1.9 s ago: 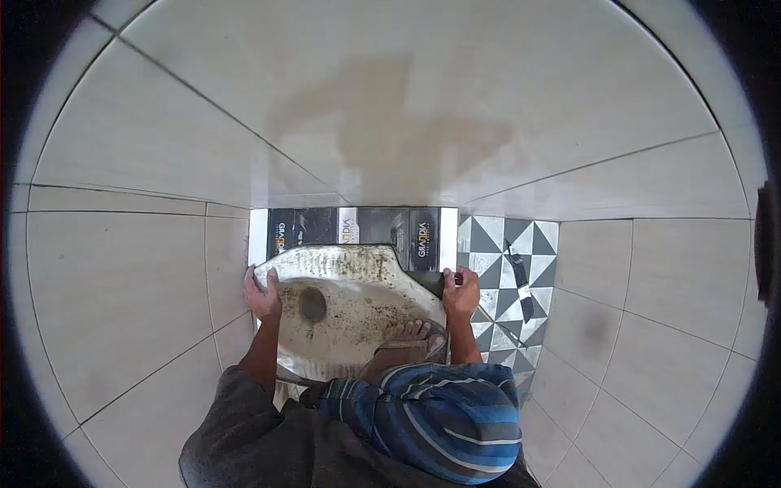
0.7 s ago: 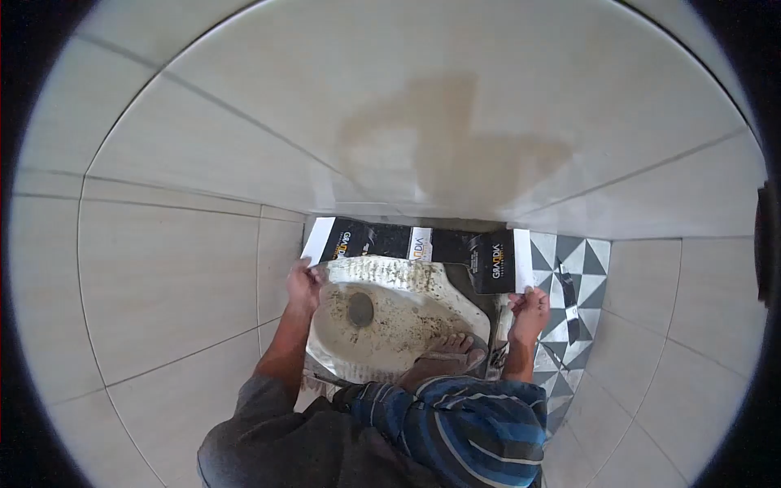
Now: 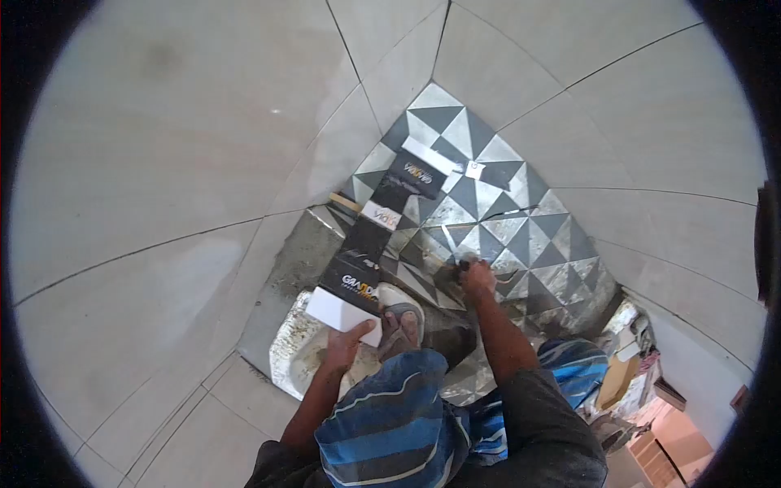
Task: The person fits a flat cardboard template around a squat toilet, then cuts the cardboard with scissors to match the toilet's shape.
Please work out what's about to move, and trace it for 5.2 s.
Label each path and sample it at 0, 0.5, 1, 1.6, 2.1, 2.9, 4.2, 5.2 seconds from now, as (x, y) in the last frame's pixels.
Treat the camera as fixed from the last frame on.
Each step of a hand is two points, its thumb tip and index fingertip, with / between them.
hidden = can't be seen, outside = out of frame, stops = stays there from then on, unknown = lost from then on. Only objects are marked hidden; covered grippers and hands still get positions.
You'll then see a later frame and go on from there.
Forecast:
black and white cardboard template: (376, 224) (410, 205) (431, 197) (427, 204) stops
large metal scissors: (460, 261) (468, 264) (485, 289) (448, 304) (444, 304) (445, 300) stops
left hand: (375, 325)/(371, 313) (404, 286)/(405, 276) (435, 267)/(432, 259) (433, 277)/(428, 271) (430, 279)/(423, 270) (433, 277)/(422, 270) (439, 284)/(430, 275) (437, 284)/(426, 276)
right hand: (462, 273)/(474, 264) (470, 273)/(480, 267) (480, 297)/(479, 301) (453, 330)/(441, 330) (445, 333)/(440, 334) (443, 333)/(442, 337) (442, 326)/(442, 330) (451, 329)/(443, 332)

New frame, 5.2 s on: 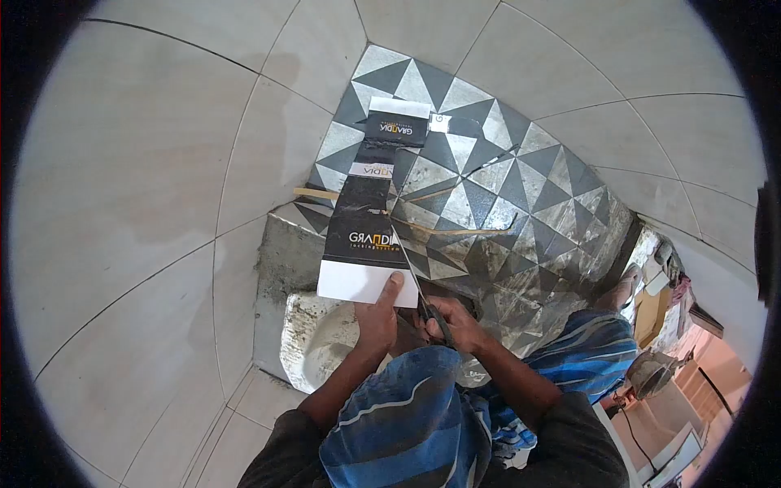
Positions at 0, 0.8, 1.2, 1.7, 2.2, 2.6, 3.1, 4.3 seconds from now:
black and white cardboard template: (367, 187) (366, 183) (367, 184) (373, 195) (371, 200) (372, 200) (372, 205) (368, 208)
large metal scissors: (420, 290) (417, 285) (420, 284) (427, 290) (435, 292) (436, 291) (435, 293) (422, 297)
left hand: (397, 277)/(387, 267) (399, 275)/(390, 266) (325, 272)/(344, 257) (366, 264)/(368, 252) (371, 270)/(374, 258) (372, 271)/(375, 258) (379, 278)/(380, 266) (379, 271)/(379, 258)
right hand: (423, 325)/(421, 325) (417, 326)/(426, 325) (423, 328)/(435, 328) (434, 329)/(442, 329) (437, 326)/(442, 324) (437, 327)/(450, 326) (435, 328)/(444, 326) (434, 338)/(447, 328)

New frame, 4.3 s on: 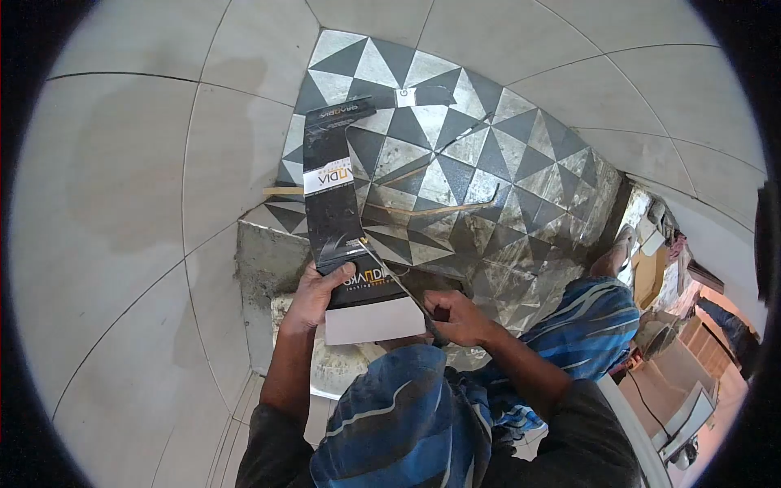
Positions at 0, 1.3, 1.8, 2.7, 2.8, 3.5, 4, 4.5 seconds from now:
large metal scissors: (404, 287) (403, 287) (401, 285) (400, 279) (399, 279) (397, 271) stops
left hand: (352, 267)/(351, 252) (348, 265)/(347, 251) (352, 266)/(350, 251) (354, 266)/(352, 251) (355, 267)/(353, 251) (358, 268)/(354, 250) (361, 272)/(359, 255) (355, 249)/(358, 240)
right hand: (421, 329)/(434, 316) (417, 330)/(438, 318) (417, 326)/(434, 315) (418, 319)/(432, 309) (415, 319)/(432, 308) stops

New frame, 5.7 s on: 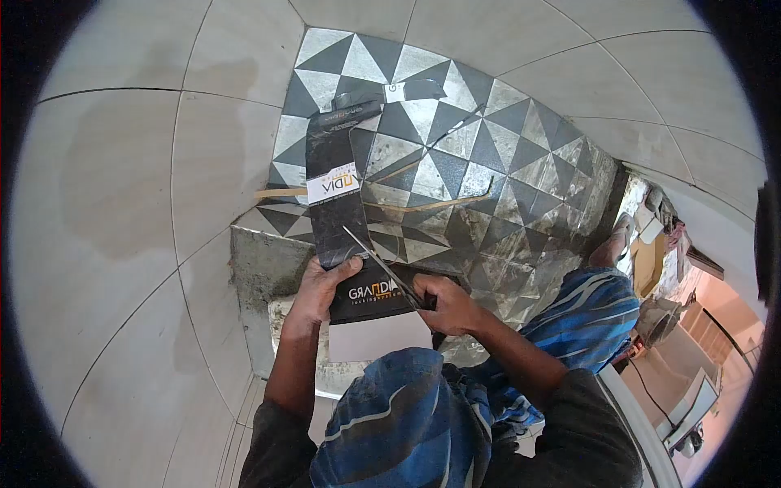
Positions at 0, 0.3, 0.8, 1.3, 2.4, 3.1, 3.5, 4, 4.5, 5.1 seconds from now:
black and white cardboard template: (337, 213) (334, 212) (336, 211) (336, 209) (341, 209) (340, 205) (339, 205) (345, 200) (357, 199) (359, 201)
large metal scissors: (390, 273) (389, 271) (387, 268) (388, 266) (387, 260) (385, 246) (384, 245) (392, 242) (402, 234) (412, 226)
left hand: (359, 260)/(357, 251) (358, 261)/(356, 251) (360, 262)/(357, 251) (363, 261)/(360, 250) (366, 260)/(366, 252) (371, 254)/(368, 247) (370, 254)/(369, 247) (375, 251)/(374, 244) (386, 250)/(385, 240) (390, 247)/(389, 238)
right hand: (408, 315)/(427, 301) (408, 316)/(429, 303) (407, 312)/(424, 300) (404, 314)/(420, 303) (402, 308)/(422, 298) (397, 308)/(417, 296) (397, 308)/(417, 293) (400, 306)/(403, 286) (408, 300)/(404, 277) (418, 290)/(412, 270)

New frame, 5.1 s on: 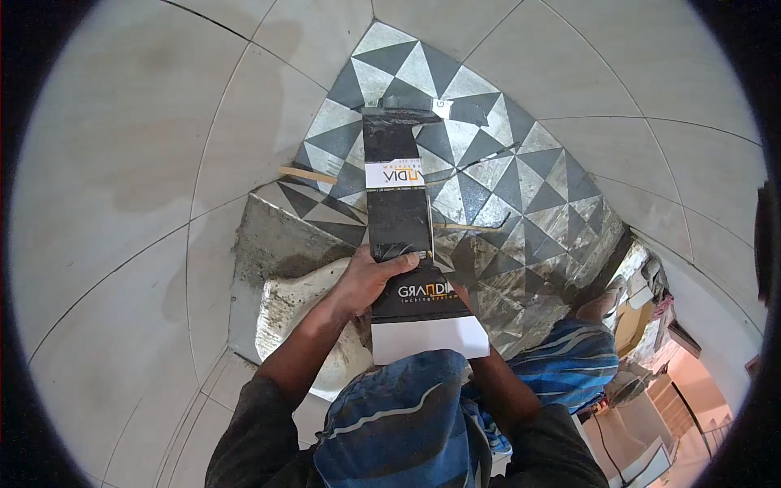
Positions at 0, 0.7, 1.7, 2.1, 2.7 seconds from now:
large metal scissors: (432, 242) (428, 234) (434, 239) (432, 238) (449, 239)
left hand: (417, 257)/(414, 248) (405, 233)/(406, 231) (413, 252)/(415, 247) stops
right hand: (423, 304)/(421, 283) (441, 298)/(430, 285) (433, 296)/(424, 284) (436, 297)/(427, 280) (441, 277)/(441, 285)

